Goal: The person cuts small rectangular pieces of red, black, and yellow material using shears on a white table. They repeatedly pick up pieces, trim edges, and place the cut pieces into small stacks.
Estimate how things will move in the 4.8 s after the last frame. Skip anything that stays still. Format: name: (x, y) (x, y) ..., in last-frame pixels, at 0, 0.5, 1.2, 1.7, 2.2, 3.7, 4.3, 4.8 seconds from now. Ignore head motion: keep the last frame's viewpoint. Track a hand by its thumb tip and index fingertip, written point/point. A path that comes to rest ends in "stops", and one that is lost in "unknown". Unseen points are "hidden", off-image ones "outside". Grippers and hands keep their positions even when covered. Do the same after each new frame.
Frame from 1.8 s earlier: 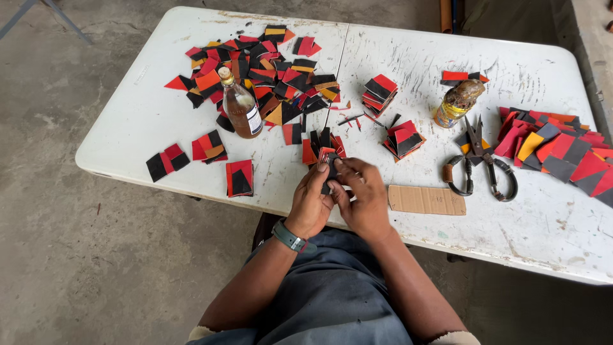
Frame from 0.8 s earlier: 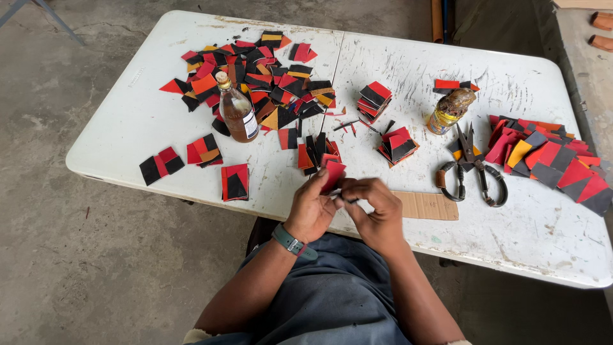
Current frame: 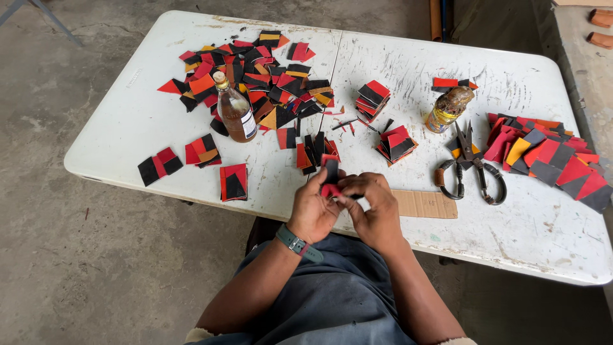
small bunch of red and black pieces: (330, 179) (336, 182) (349, 186) (349, 189) (335, 193) (340, 191) (307, 200) (298, 200)
left hand: (323, 167)/(339, 170) (324, 181)/(339, 174) (336, 183)/(355, 177) (332, 180)/(344, 174) (327, 173)/(332, 177) (340, 199)/(343, 176) (300, 190)/(302, 184) (308, 186)/(315, 177)
right hand: (340, 199)/(346, 192) (339, 195)/(344, 181) (345, 196)/(352, 171) (357, 197)/(366, 184) (340, 194)/(341, 182) (342, 189)/(344, 183) (314, 225)/(311, 211) (303, 216)/(301, 194)

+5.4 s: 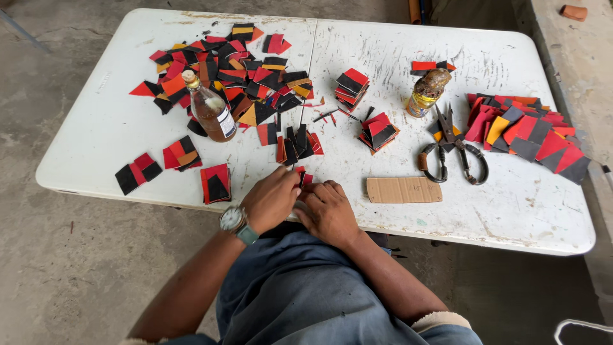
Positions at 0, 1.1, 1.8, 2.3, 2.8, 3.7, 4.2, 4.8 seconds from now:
small bunch of red and black pieces: (302, 180) (302, 183) (286, 182) stops
thick stack of red and black patchwork pieces: (378, 132) (378, 132) (358, 161) (338, 181) (335, 185) (336, 193) (339, 191) (341, 188)
left hand: (298, 190)/(294, 183) (319, 200)/(312, 183) (331, 174)/(326, 143) (327, 176)/(346, 164) (320, 173)/(342, 161) (322, 176)/(345, 167) (327, 182)/(350, 170) (327, 178)/(346, 161)
right hand: (298, 212)/(298, 197) (381, 137)/(380, 98) (368, 160)/(365, 154) (339, 195)/(352, 176) (353, 215)/(360, 193) (335, 208)/(342, 185) (336, 203)/(346, 179) (340, 206)/(352, 171)

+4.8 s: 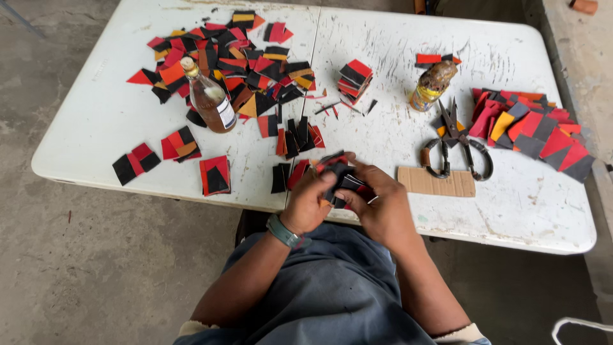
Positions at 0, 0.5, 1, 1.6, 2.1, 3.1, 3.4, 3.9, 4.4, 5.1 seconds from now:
thick stack of red and black patchwork pieces: (342, 182) (320, 172) (313, 172) (327, 179) (324, 173) (338, 193) (343, 190) (341, 182) stops
left hand: (328, 172)/(347, 155) (305, 161)/(326, 150) (305, 160)/(330, 151) (310, 155)/(336, 153) (302, 149)/(335, 149) (325, 163)/(355, 169) (330, 168)/(355, 172) (321, 161)/(354, 157) (315, 157)/(348, 159) (320, 157)/(352, 156)
right hand: (341, 200)/(353, 166) (333, 228)/(336, 217) (332, 230)/(335, 213) (332, 204)/(336, 192) (329, 213)/(332, 195) (340, 207)/(335, 173) (338, 206)/(347, 184) (344, 202)/(348, 169) (336, 198)/(336, 174) (344, 192)/(342, 157)

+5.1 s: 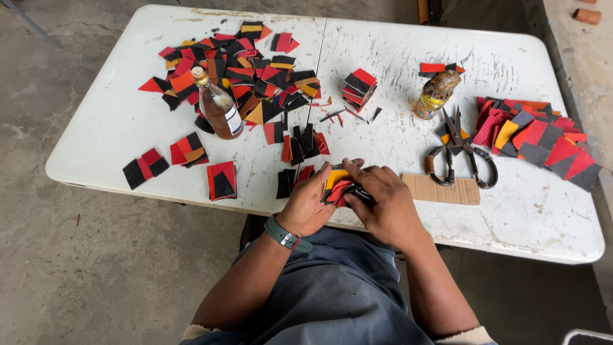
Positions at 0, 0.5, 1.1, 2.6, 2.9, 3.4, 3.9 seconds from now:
thick stack of red and black patchwork pieces: (342, 190) (341, 191) (350, 194) (410, 213) (415, 182) (397, 176) (373, 165)
half yellow, half black piece: (337, 176) (332, 184) hidden (385, 194) (390, 165) (371, 161) hidden
left hand: (324, 164)/(356, 163) (324, 160)/(355, 164) (336, 176)/(358, 172) (365, 123)/(367, 146) (368, 144)/(365, 136) (366, 138)/(360, 136) (358, 158)/(358, 131)
right hand: (348, 198)/(346, 164) (348, 209)/(349, 191) (346, 201)/(352, 185) (410, 214)/(414, 194) (412, 176)/(414, 159) (395, 171)/(393, 154) (377, 187)/(389, 136)

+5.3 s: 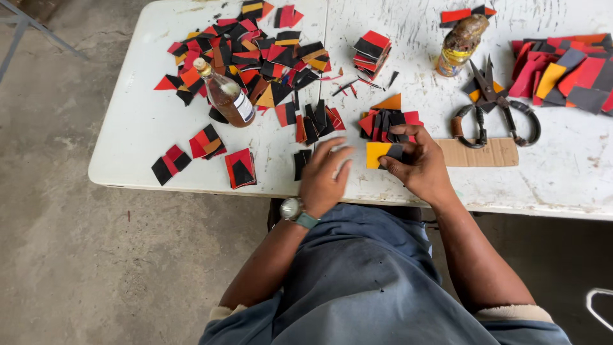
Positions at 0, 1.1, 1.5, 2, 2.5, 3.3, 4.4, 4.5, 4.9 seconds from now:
half yellow, half black piece: (384, 155) (377, 161) (377, 161) (377, 161) (375, 169) (458, 194) (419, 196) (420, 191) (425, 181)
brown cardboard strip: (475, 152) (475, 152) (475, 152) (475, 152) (465, 156) (461, 156) (436, 179) (436, 179) (438, 157)
large black shears: (492, 105) (492, 105) (492, 105) (492, 105) (492, 105) (484, 97) (484, 84) (486, 81) (493, 77)
left hand: (350, 164)/(351, 148) (300, 171)/(291, 155) (303, 165)/(288, 150) (373, 171)/(363, 144) (369, 170)/(364, 152) (453, 191)/(454, 180) (409, 194)/(407, 184) (409, 187)/(408, 178) (414, 180)/(413, 174)
right hand: (384, 164)/(390, 136) (399, 162)/(414, 137) (538, 150)/(533, 180) (522, 147)/(527, 177) (485, 158)/(525, 143) (464, 138)/(482, 118) (465, 127)/(490, 103) (471, 114)/(489, 98) (442, 165)/(465, 148)

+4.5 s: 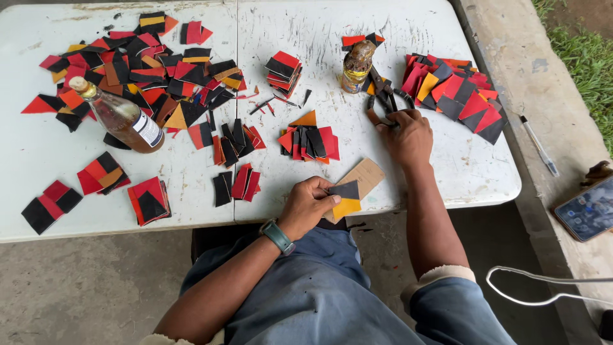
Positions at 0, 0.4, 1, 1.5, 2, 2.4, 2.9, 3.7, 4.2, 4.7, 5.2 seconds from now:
half yellow, half black piece: (345, 199) (348, 189) (343, 195) (342, 194) (340, 194) (341, 193) (299, 178) (288, 192) stops
black piece with yellow stripe: (374, 88) (374, 88) hidden hidden (404, 66) (389, 90) (345, 145) (341, 168) (317, 175) (296, 172) (289, 167)
brown cardboard strip: (356, 184) (355, 168) (338, 171) stops
large black shears: (386, 97) (391, 94) (391, 94) (375, 84) (379, 89) stops
yellow glue can with crusted top: (357, 67) (357, 67) (347, 65) (341, 67) stops
left hand: (336, 196)/(334, 188) (339, 189)/(338, 184) (335, 195)/(331, 187) (335, 194)/(330, 185) (332, 194)/(328, 185) (333, 192)/(329, 185) (291, 178)/(290, 169) (282, 189)/(278, 174) (313, 174)/(306, 160) (289, 162)/(291, 163) (291, 171)/(278, 145)
right hand: (379, 125)/(391, 111) (362, 172)/(378, 156) (343, 87)/(357, 63) (367, 59)/(368, 61) (405, 79)/(435, 51) (397, 102)/(413, 79) (359, 142)/(359, 125) (359, 166)/(359, 159) (338, 178)/(341, 160) (388, 155)/(389, 177) (366, 148)/(375, 141)

